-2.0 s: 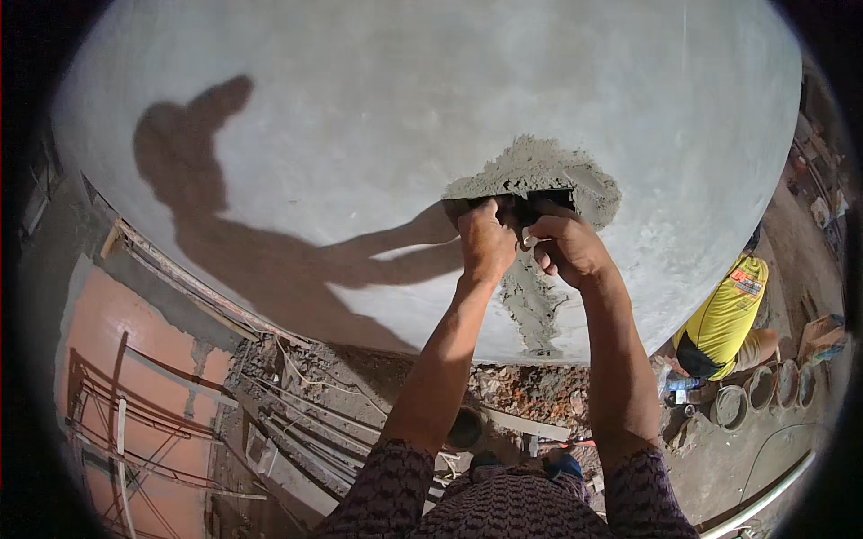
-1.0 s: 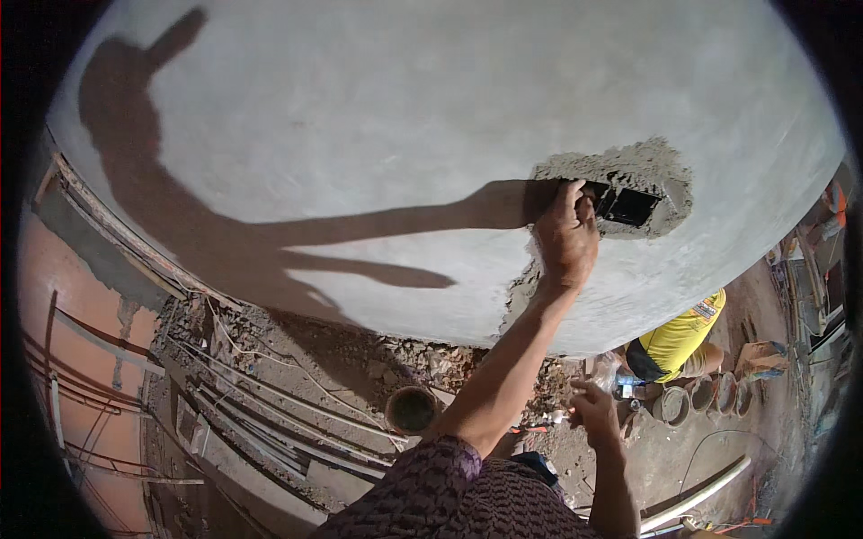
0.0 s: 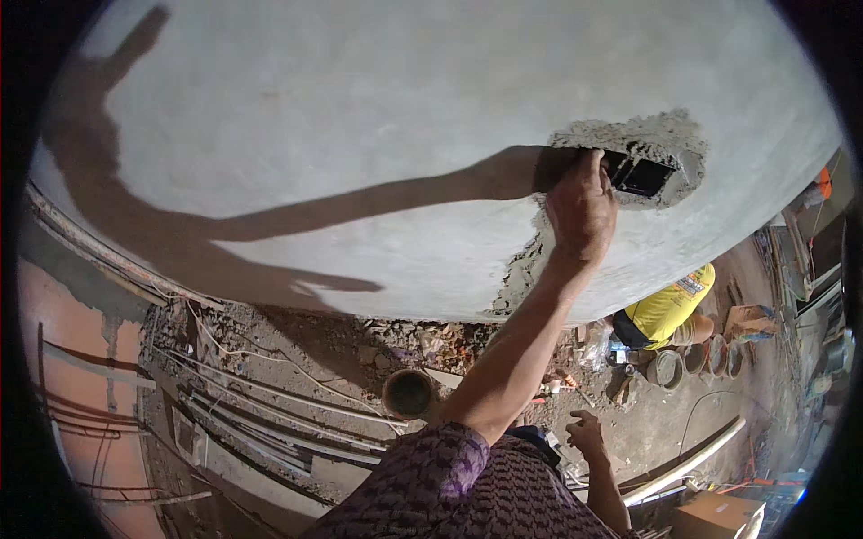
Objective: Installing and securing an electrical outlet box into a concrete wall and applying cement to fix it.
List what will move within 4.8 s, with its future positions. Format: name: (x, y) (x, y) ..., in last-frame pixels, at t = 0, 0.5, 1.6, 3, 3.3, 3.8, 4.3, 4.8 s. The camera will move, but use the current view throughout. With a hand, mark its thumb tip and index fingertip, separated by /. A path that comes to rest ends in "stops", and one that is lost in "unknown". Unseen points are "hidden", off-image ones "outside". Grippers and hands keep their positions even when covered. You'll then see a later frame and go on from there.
short white PVC pipe piece: hidden hidden (537, 156) (500, 307) (499, 319) (486, 331) (471, 354) (457, 365)
left hand: (604, 167)/(604, 151) (590, 164)/(588, 147) (540, 169)/(536, 149) (506, 313)/(501, 305) (504, 320)/(501, 312) (493, 333)/(489, 327) (476, 357)/(473, 349) (461, 368)/(457, 360)
right hand: (571, 427)/(575, 414) (562, 420)/(565, 406) (587, 322)/(576, 321) (620, 166)/(611, 157) (622, 171)/(612, 160) (626, 169)/(618, 160) stops

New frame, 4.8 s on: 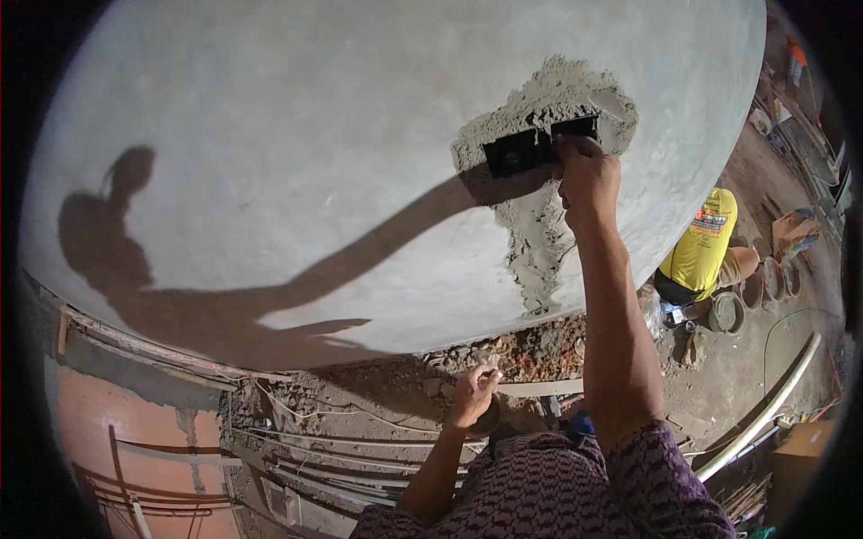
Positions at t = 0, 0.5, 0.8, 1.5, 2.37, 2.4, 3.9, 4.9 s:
short white PVC pipe piece: (498, 375) (496, 387) (497, 390) (497, 386) (526, 331) (531, 329) (659, 364) (679, 404)
short cement-stained PVC pipe piece: hidden hidden hidden hidden (588, 261) (591, 268) (661, 376) hidden
left hand: (501, 377)/(497, 370) (501, 386)/(498, 383) (503, 388)/(500, 384) (503, 384)/(500, 386) (517, 319)/(533, 317) (520, 317)/(537, 316) (652, 375)/(656, 366) (669, 412)/(665, 412)
right hand: (565, 137)/(561, 140) (571, 147)/(566, 141) (573, 144)/(567, 137) (578, 146)/(571, 139) (599, 265)/(594, 264) (601, 270)/(595, 270) (663, 382)/(664, 376) (679, 422)/(674, 417)

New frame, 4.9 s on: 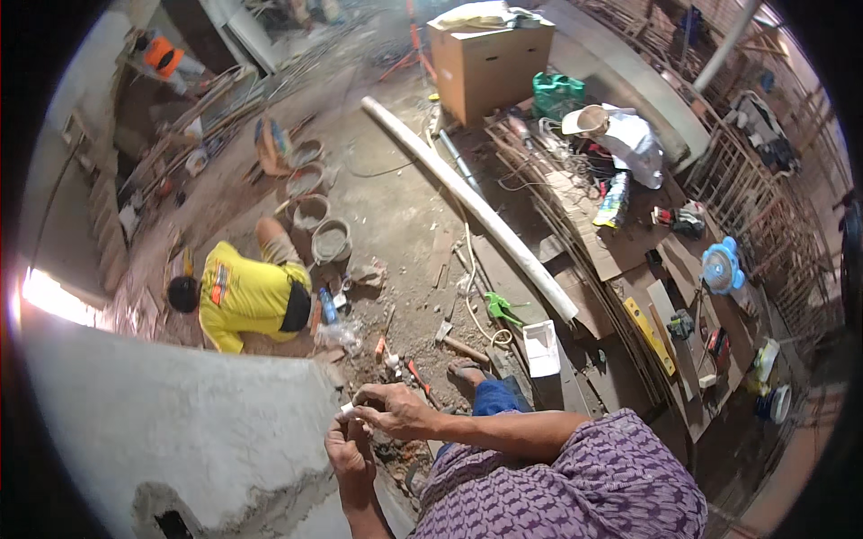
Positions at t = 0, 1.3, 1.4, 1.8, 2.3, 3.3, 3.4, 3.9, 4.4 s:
short white PVC pipe piece: (347, 410) (373, 370) (375, 368) (376, 370) (380, 367) (384, 383) (375, 393) (348, 434) (316, 478)
short cement-stained PVC pipe piece: hidden hidden hidden hidden hidden (377, 392) (368, 401) (335, 450) (314, 495)
left hand: (357, 417)/(363, 415) (370, 382)/(369, 371) (372, 381)/(371, 368) (371, 380)/(368, 366) (368, 376)/(369, 367) (372, 393)/(376, 385) (365, 404)/(366, 395) (340, 451)/(328, 441) (320, 489)/(311, 488)
right hand: (360, 411)/(364, 406) (391, 373)/(393, 368) (394, 371)/(396, 368) (395, 372)/(396, 368) (396, 374)/(397, 369) (394, 380)/(396, 382) (383, 388)/(387, 390) (352, 430)/(359, 430) (318, 473)/(327, 471)

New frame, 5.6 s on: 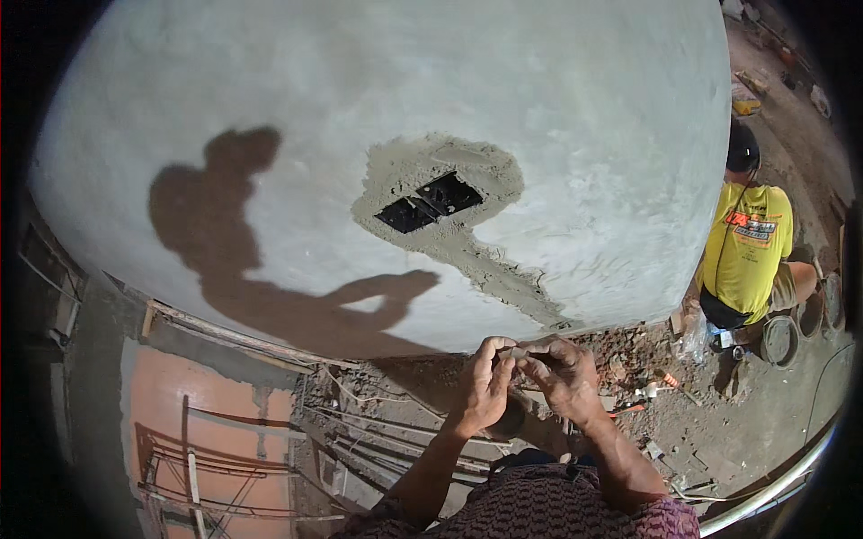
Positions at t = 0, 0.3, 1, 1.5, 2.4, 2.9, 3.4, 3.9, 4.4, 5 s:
short white PVC pipe piece: (520, 355) (513, 340) (458, 255) (406, 219) (412, 241) (458, 295) (486, 363) hidden hidden hidden
short cement-stained PVC pipe piece: hidden hidden hidden hidden hidden hidden hidden hidden (478, 197) (459, 193)
left hand: (515, 356)/(515, 346) (502, 341)/(512, 338) (453, 263)/(454, 252) (409, 222)/(407, 216) (412, 246)/(412, 238) (453, 297)/(463, 292) (480, 364)/(490, 358) (477, 368)/(488, 363) (442, 255)/(448, 219) (441, 214)/(451, 200)
right hand: (531, 364)/(531, 351) (524, 353)/(525, 336) (559, 341)/(556, 337) (584, 335)/(580, 333) (600, 354)/(596, 352) (541, 374)/(543, 369) (492, 369)/(497, 361) (484, 375)/(489, 373) (479, 221)/(489, 197) (464, 209)/(469, 195)

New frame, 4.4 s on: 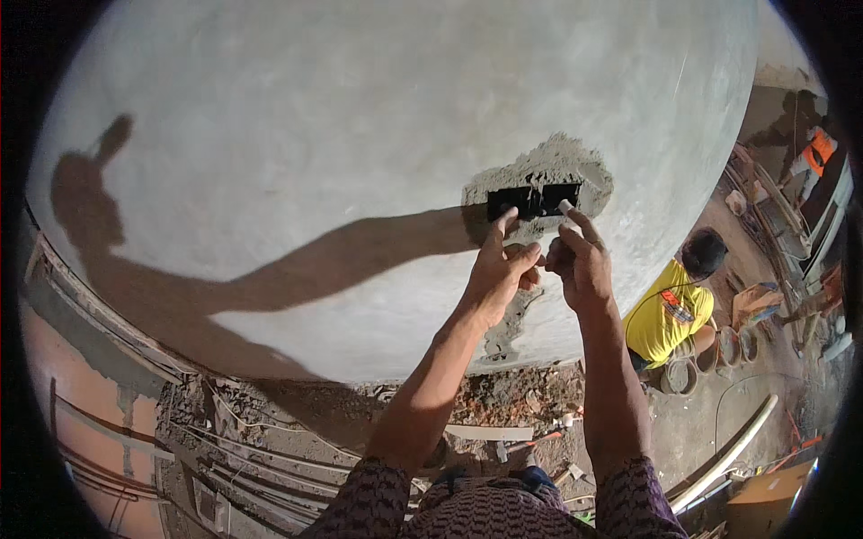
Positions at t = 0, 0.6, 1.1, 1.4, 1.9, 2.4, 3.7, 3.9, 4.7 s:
short white PVC pipe piece: hidden hidden hidden hidden hidden (521, 214) (535, 309) (516, 316) hidden
short cement-stained PVC pipe piece: (565, 208) (538, 200) (538, 198) (539, 198) (537, 198) (535, 200) hidden hidden hidden
left hand: (542, 245)/(520, 219) (536, 211)/(532, 203) (536, 208)/(533, 211) (538, 206)/(532, 210) (533, 205)/(527, 212) (527, 206)/(520, 213) (540, 313)/(535, 299) (520, 319)/(523, 310) (516, 384)/(521, 376)
right hand: (571, 226)/(565, 211) (547, 214)/(538, 206) (545, 214)/(535, 207) (548, 212)/(536, 205) (553, 210)/(539, 201) (549, 211)/(534, 201) (553, 322)/(532, 313) (547, 334)/(528, 325) (525, 376)/(522, 365)

